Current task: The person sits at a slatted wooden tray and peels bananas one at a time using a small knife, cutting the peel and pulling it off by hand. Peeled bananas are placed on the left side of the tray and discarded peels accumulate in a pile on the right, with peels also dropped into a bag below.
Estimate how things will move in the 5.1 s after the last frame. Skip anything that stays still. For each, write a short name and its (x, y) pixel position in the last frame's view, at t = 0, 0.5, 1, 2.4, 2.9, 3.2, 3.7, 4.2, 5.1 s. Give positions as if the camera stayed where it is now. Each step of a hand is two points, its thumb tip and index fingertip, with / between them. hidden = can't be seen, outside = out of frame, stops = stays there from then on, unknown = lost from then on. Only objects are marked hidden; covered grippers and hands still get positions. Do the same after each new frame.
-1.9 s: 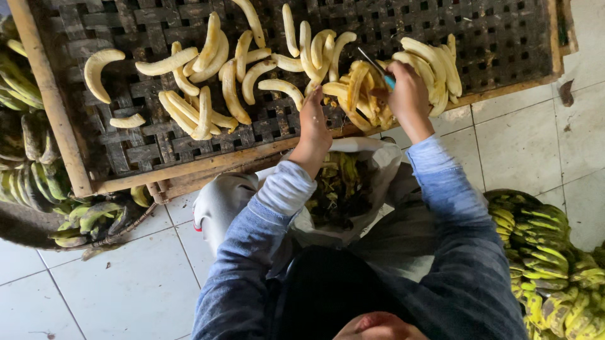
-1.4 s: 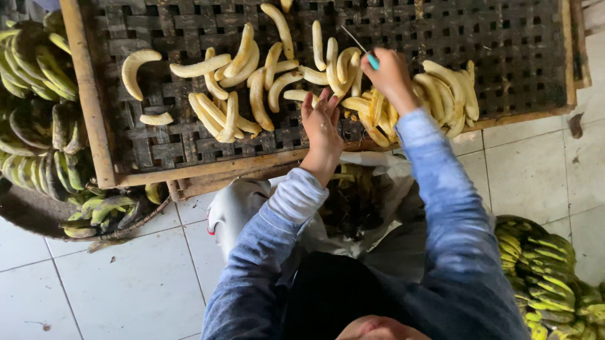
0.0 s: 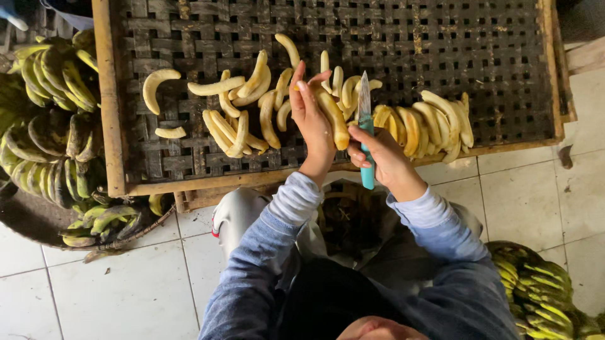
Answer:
small knife with teal handle: (366, 127) (359, 141) (346, 148) (386, 107) (387, 157) (394, 127) (393, 102) (361, 77) (395, 122)
thick deep-yellow peeled banana: (333, 116) (326, 121) (325, 119) (361, 137) (369, 159) (378, 128) (382, 127) hidden hidden
left hand: (297, 82)/(302, 60) (294, 97)/(315, 86) (294, 92)/(316, 86) (354, 105)/(379, 102) (342, 116)/(391, 126) (357, 127)/(390, 136) (335, 132)/(352, 133) (305, 114)/(322, 108) (318, 100)/(314, 84)
right hand: (356, 127)/(351, 138) (360, 152)/(356, 132) (356, 157)/(348, 135) (395, 123)/(413, 89) (382, 162)/(378, 146) (383, 142)/(387, 139) (384, 108)/(399, 95) (343, 92)/(361, 73) (369, 136)/(378, 125)

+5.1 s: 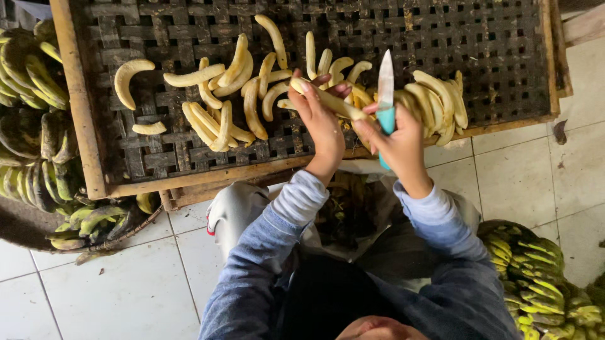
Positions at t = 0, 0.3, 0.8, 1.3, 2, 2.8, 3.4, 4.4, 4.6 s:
small knife with teal handle: (386, 106) (350, 144) (336, 151) (337, 147) (357, 118) (378, 87) (409, 120) (365, 63) (364, 59)
long pale peeled banana: (329, 100) (307, 106) (300, 107) (314, 113) (340, 126) (354, 135) (384, 112) hidden hidden
pale peeled banana with bent tip: (357, 71) (357, 71) (357, 71) (357, 71) (357, 71) (357, 71) (357, 71) (354, 78) (350, 83)
left hand: (304, 86)/(300, 69) (269, 79)/(268, 62) (260, 83)/(260, 62) (285, 83)/(291, 69) (321, 96)/(333, 86) (350, 108)/(366, 98) (352, 118)/(356, 119) (292, 98)/(295, 93) (291, 92)/(295, 87)
right hand: (359, 123)/(368, 110) (354, 158)/(350, 130) (347, 161)/(342, 138) (345, 153)/(342, 127) (354, 135)/(348, 110) (376, 107)/(396, 71) (391, 128)/(396, 121) (347, 65)/(380, 45) (345, 61)/(384, 38)

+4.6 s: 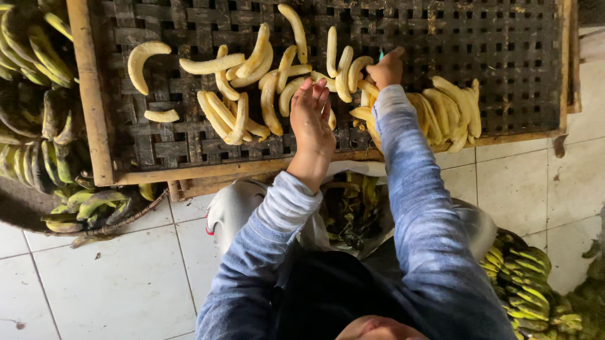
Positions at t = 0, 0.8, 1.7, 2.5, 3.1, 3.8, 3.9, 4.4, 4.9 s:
small knife with teal handle: (381, 57) (365, 153) (365, 147) (362, 118) (359, 98) (409, 144) (390, 157) (438, 105) (416, 74)
pale peeled banana with bent tip: (370, 81) (351, 106) (342, 110) (358, 126) (366, 139) (394, 141) (388, 147) (419, 111) (425, 108)
left hand: (306, 85)/(309, 80) (321, 68)/(330, 61) (294, 76)/(295, 58) (336, 95)/(350, 87) (355, 102)/(371, 101) (380, 93)/(410, 106) (364, 91)/(409, 100) (348, 107)/(353, 110) (320, 94)/(314, 87)
right hand: (361, 57)/(403, 37) (362, 149)/(379, 125) (373, 160)/(366, 135) (368, 138)/(366, 114) (375, 121)/(393, 89) (393, 160)/(409, 122) (384, 162)/(384, 137) (423, 118)/(428, 121) (406, 78)/(413, 73)

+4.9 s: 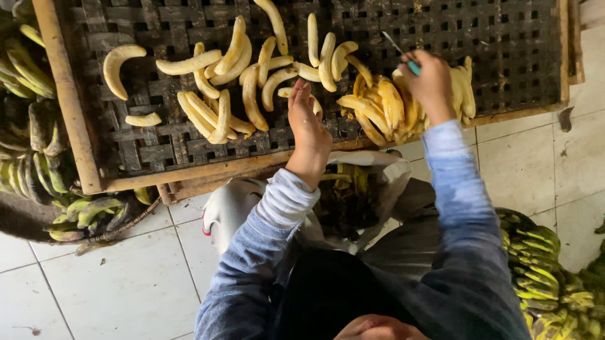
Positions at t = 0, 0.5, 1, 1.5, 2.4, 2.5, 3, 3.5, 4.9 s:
small knife with teal handle: (405, 57) (347, 42) (341, 47) (374, 94) (336, 126) (334, 126) hidden hidden (373, 137)
curved peeled banana: (340, 55) (340, 61) (345, 62) (343, 83) (307, 94) (309, 95) (325, 102) (338, 113) (355, 141)
left hand: (306, 86)/(301, 79) (288, 72)/(292, 63) (297, 69)/(303, 61) (313, 61)/(327, 39) (265, 67)/(280, 64) (271, 66)/(286, 63) (298, 73)/(308, 72) (318, 81)/(328, 85) (324, 87)/(362, 103)
right hand: (395, 62)/(402, 57) (326, 59)/(353, 33) (323, 62)/(342, 51) (358, 91)/(350, 102) (349, 136)/(342, 111) (348, 136)/(342, 112) (347, 127)/(343, 103) (351, 119)/(346, 96) (368, 140)/(364, 123)

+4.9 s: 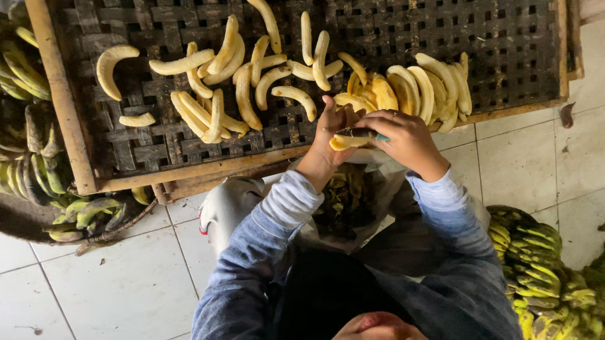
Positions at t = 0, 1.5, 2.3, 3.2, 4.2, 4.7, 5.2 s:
small knife with teal handle: (369, 135) (326, 74) (352, 113) (317, 128) (330, 95) (336, 80) (365, 139)
curved peeled banana: (350, 140) (438, 86) stops
slender peeled banana: (320, 60) (324, 54) (304, 100) (305, 95) (334, 121) (339, 125) (346, 146)
left hand: (320, 86)/(358, 102) (280, 80)/(286, 72) (263, 72)/(266, 53) (280, 61)/(290, 49) (325, 84)/(341, 77) (334, 86)/(355, 77) (316, 91)/(368, 100)
right hand: (364, 139)/(359, 122) (312, 84)/(321, 44) (345, 132)/(339, 121) (338, 139)/(335, 110) (347, 117)/(345, 92) (360, 96)/(370, 66) (357, 146)/(352, 127)

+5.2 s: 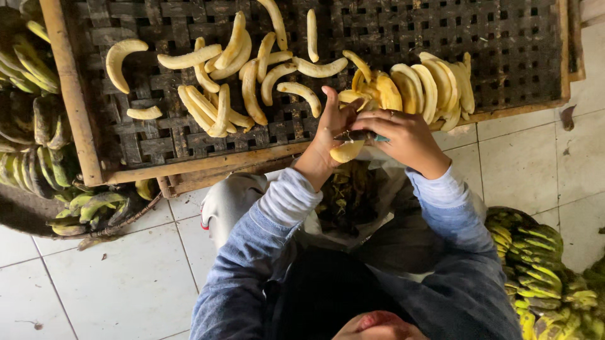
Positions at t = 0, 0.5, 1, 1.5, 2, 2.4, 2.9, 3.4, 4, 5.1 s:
small knife with teal handle: (369, 136) (449, 79) (343, 48) (338, 39) (361, 112) (352, 135) (339, 128) (346, 104) (354, 80) (460, 72)
slender peeled banana: (352, 140) (434, 85) (440, 84) (440, 84) (440, 84) (440, 84) (440, 84) (440, 84) (440, 84) hidden
short pale peeled banana: (312, 35) (312, 35) (312, 35) (318, 46) (316, 88) (306, 89) (319, 99) (344, 113) (355, 119) (450, 90)
left hand: (321, 88)/(372, 98) (333, 92)/(337, 89) (264, 71)/(269, 64) (290, 70)/(294, 63) (288, 57)/(300, 50) (267, 59)/(282, 52) (289, 68)/(300, 62) (327, 84)/(338, 81) (348, 87)/(368, 78) (319, 95)/(318, 87)
right hand: (360, 143)/(356, 124) (427, 86)/(433, 91) (327, 53)/(344, 51) (317, 50)/(321, 56) (366, 121)/(357, 104) (360, 141)/(346, 118) (351, 140)/(347, 112) (356, 123)/(353, 97) (373, 100)/(385, 73) (447, 78)/(453, 85)

